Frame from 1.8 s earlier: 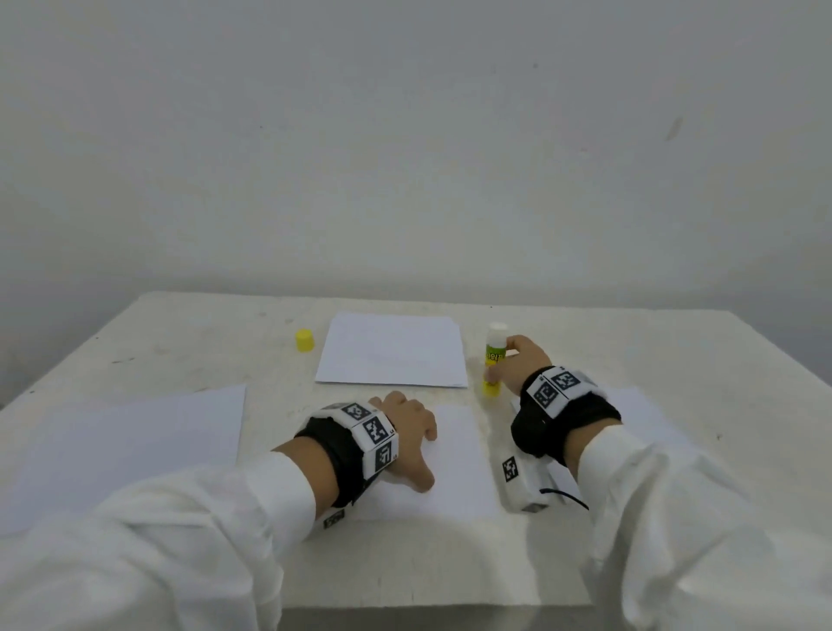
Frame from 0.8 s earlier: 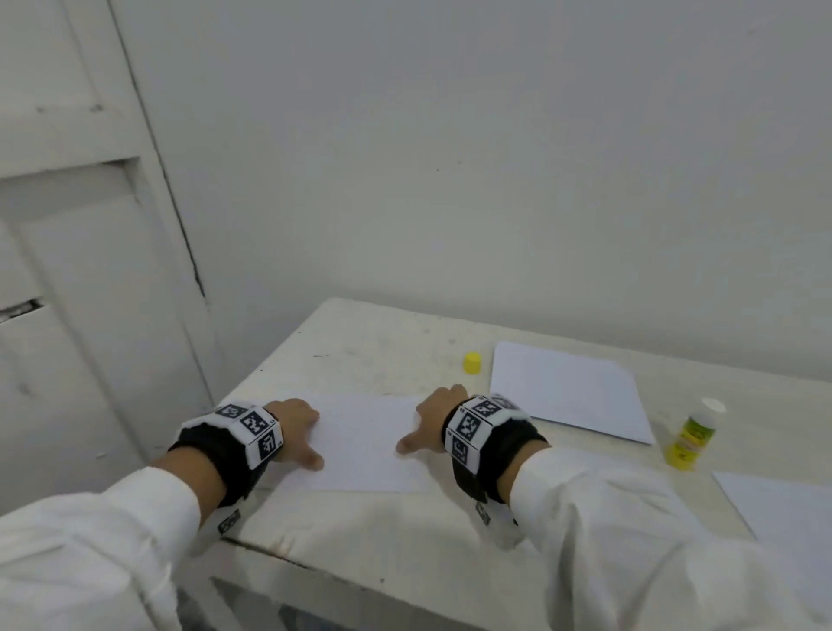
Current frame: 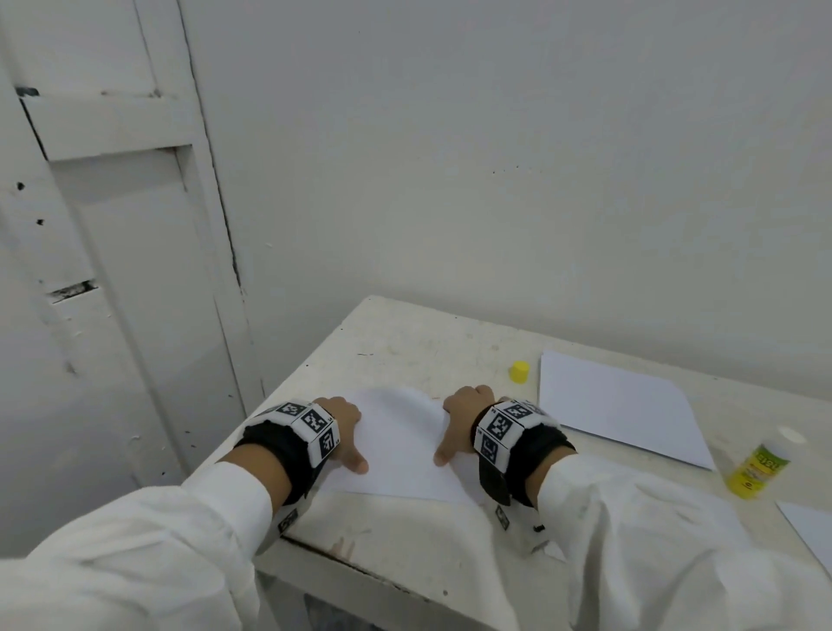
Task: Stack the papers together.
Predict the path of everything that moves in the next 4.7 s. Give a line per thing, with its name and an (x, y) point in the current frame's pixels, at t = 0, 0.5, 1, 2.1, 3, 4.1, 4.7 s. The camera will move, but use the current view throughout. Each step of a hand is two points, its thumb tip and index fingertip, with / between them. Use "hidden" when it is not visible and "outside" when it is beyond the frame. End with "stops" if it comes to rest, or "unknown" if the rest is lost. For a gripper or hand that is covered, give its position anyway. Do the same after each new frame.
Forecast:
white paper sheet: (397, 445) (396, 447) (389, 440) (398, 447) (593, 475) (696, 548) (693, 549)
left hand: (367, 465)/(351, 417) (363, 465)/(337, 358) (348, 383)/(334, 387) (338, 407)/(313, 421) (476, 462)/(483, 429) (554, 533)/(566, 512) (558, 538)/(568, 512)
right hand: (429, 457)/(450, 421) (433, 456)/(444, 454) (428, 436)/(442, 448) (442, 474)/(456, 472) (632, 521)/(632, 507) (747, 604)/(772, 601) (753, 607)/(764, 599)

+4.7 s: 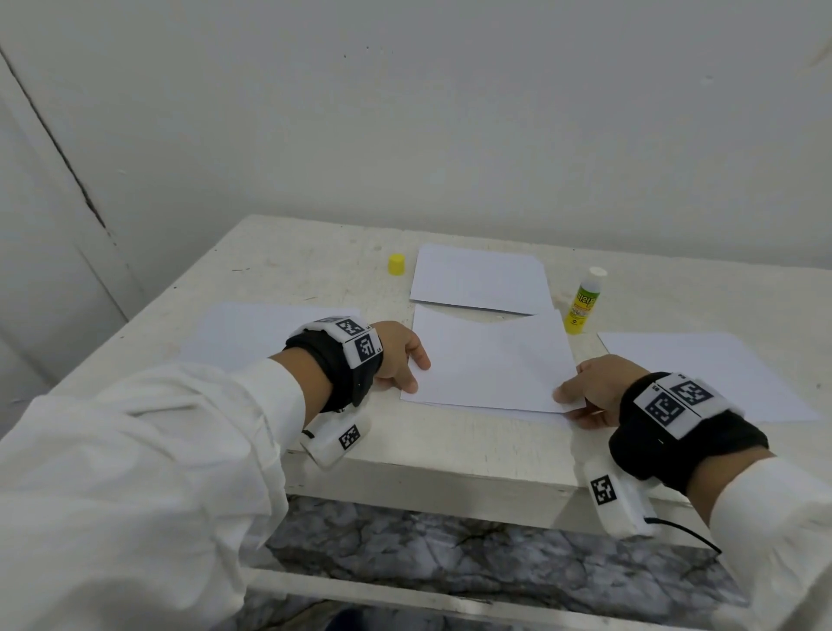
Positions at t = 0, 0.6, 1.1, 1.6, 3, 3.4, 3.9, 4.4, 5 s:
left hand: (416, 389)/(426, 368) (415, 387)/(422, 365) (411, 389)/(420, 368) (411, 391)/(420, 369) (532, 428)/(537, 338) (449, 409)/(458, 322) (419, 406)/(437, 321) (440, 409)/(437, 328) (462, 414)/(471, 326)
right hand: (561, 406)/(569, 398) (560, 397)/(578, 395) (569, 409)/(586, 404) (569, 412)/(582, 400) (549, 418)/(548, 332) (552, 422)/(530, 327) (431, 403)/(417, 347) (561, 419)/(550, 338) (559, 422)/(550, 349)

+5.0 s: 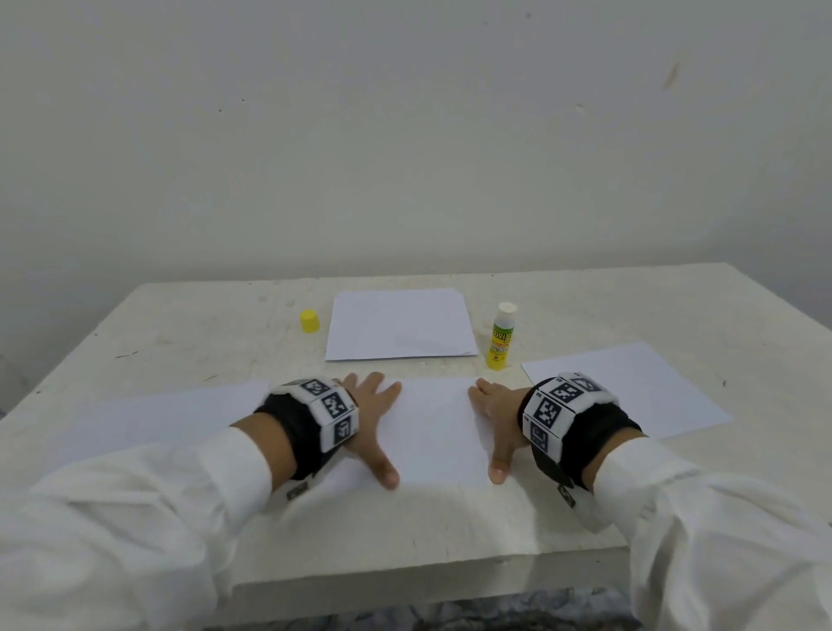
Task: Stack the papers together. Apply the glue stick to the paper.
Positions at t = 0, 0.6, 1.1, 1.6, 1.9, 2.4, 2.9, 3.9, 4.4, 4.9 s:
white paper sheet: (422, 432) (422, 432) (405, 430) (393, 329) (393, 320) stops
white paper sheet: (630, 389) (630, 389) (630, 389) (630, 389) (630, 389) (630, 389) (630, 389) (630, 389) (609, 398) (601, 397)
left hand: (391, 484)/(394, 378) (357, 465)/(344, 357) (323, 446)/(348, 414) (342, 353)/(341, 329) (364, 356)/(349, 320) (357, 361)/(333, 349) (403, 362)/(374, 350) (587, 414)/(533, 348) (576, 404)/(569, 361) (581, 423)/(588, 412)
right hand: (492, 473)/(477, 390) (492, 477)/(462, 377) (490, 465)/(471, 412) (450, 342)/(455, 333) (428, 356)/(442, 336) (429, 375)/(462, 347) (442, 399)/(446, 384) (600, 434)/(641, 397) (599, 431)/(638, 405) (650, 419)/(665, 426)

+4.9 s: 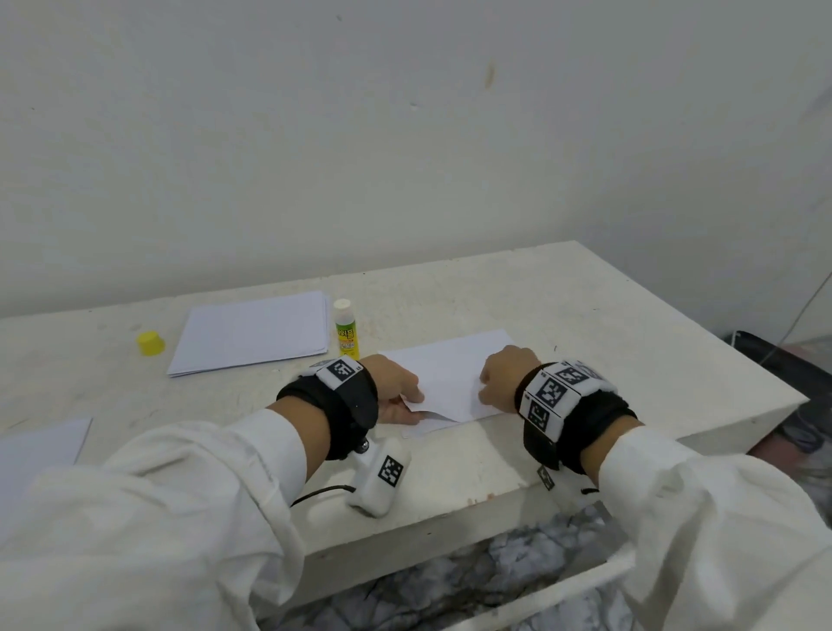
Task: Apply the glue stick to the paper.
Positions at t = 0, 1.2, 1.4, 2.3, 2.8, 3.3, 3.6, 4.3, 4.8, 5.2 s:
yellow glue stick: (347, 330) (347, 330) (347, 330) (330, 317) (195, 346) (160, 370) (213, 360) (321, 343) (152, 388) (125, 439)
white paper sheet: (452, 377) (420, 396) (361, 418) (291, 435) stops
left hand: (418, 405)/(423, 394) (343, 428)/(357, 406) (266, 447)/(285, 421) (179, 467)/(196, 423) (171, 489)/(194, 423) (167, 489)/(191, 422) (167, 493)/(183, 426) (164, 496)/(188, 415) (146, 510)/(169, 407) (146, 522)/(188, 423)
right hand: (481, 391)/(495, 395) (508, 388)/(510, 379) (502, 376)/(504, 370) (322, 331)/(334, 331) (190, 345)/(210, 346) (150, 367)/(175, 368) (209, 356)/(223, 358) (315, 341)/(329, 347) (141, 393)/(162, 392) (124, 437)/(142, 439)

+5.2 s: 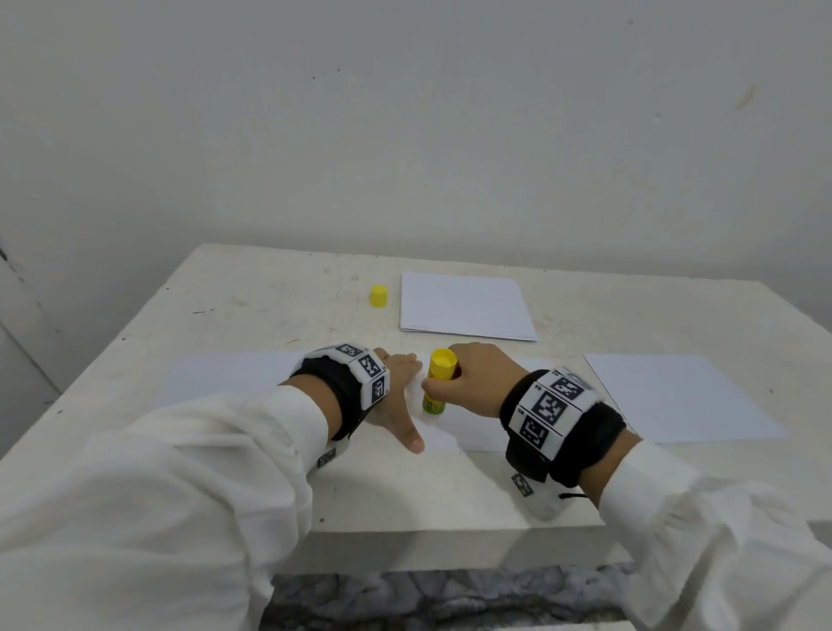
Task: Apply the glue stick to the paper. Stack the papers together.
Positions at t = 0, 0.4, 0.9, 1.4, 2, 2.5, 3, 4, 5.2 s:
yellow glue stick: (438, 381) (461, 401) (566, 406) (561, 338) (563, 343) (615, 378) (580, 318) stops
left hand: (429, 456)/(424, 377) (421, 449)/(413, 363) (416, 444)/(411, 357) (417, 446)/(417, 366) (531, 416)/(522, 368) (527, 419)/(519, 361) (533, 422)/(515, 382) (424, 386)/(420, 356) (211, 428)/(204, 375)
right hand: (425, 379)/(453, 385) (445, 399)/(476, 404) (549, 404)/(578, 410) (547, 336)/(572, 342) (547, 342)/(574, 344) (608, 389)/(611, 383) (578, 329)/(577, 313) (506, 359)/(521, 371) (305, 415)/(343, 379)

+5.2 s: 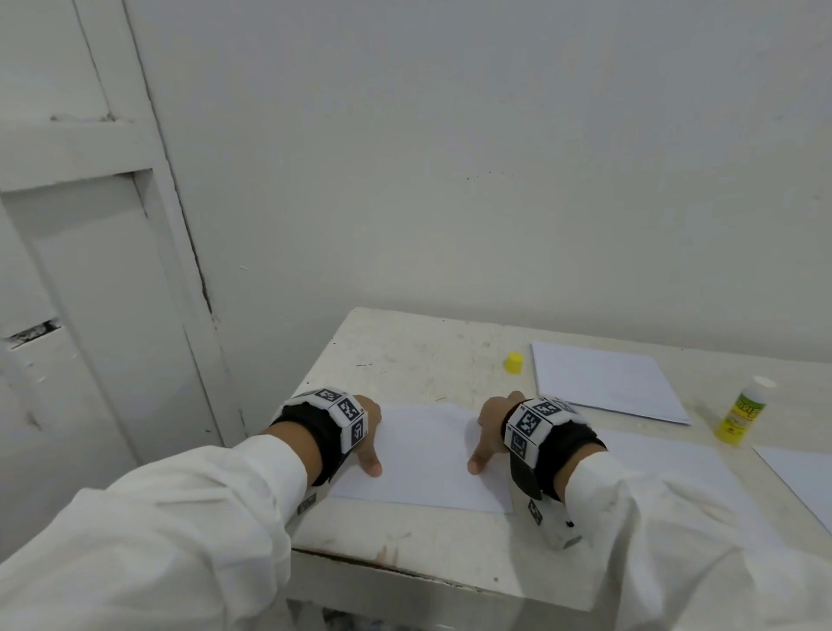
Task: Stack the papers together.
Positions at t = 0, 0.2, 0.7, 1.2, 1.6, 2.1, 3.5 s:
white paper sheet: (422, 455) (420, 452) (426, 452) (420, 442) (420, 446) (424, 449) (638, 455)
left hand: (376, 470)/(365, 420) (377, 472)/(365, 422) (373, 465)/(384, 376) (354, 448)/(332, 435) (364, 451)/(364, 439) (348, 483)/(367, 460) (536, 475)/(553, 460)
right hand: (459, 470)/(489, 440) (463, 443)/(485, 407) (476, 458)/(477, 454) (483, 436)/(482, 440) (474, 442)/(478, 440) (490, 479)/(499, 476) (697, 500)/(692, 484)

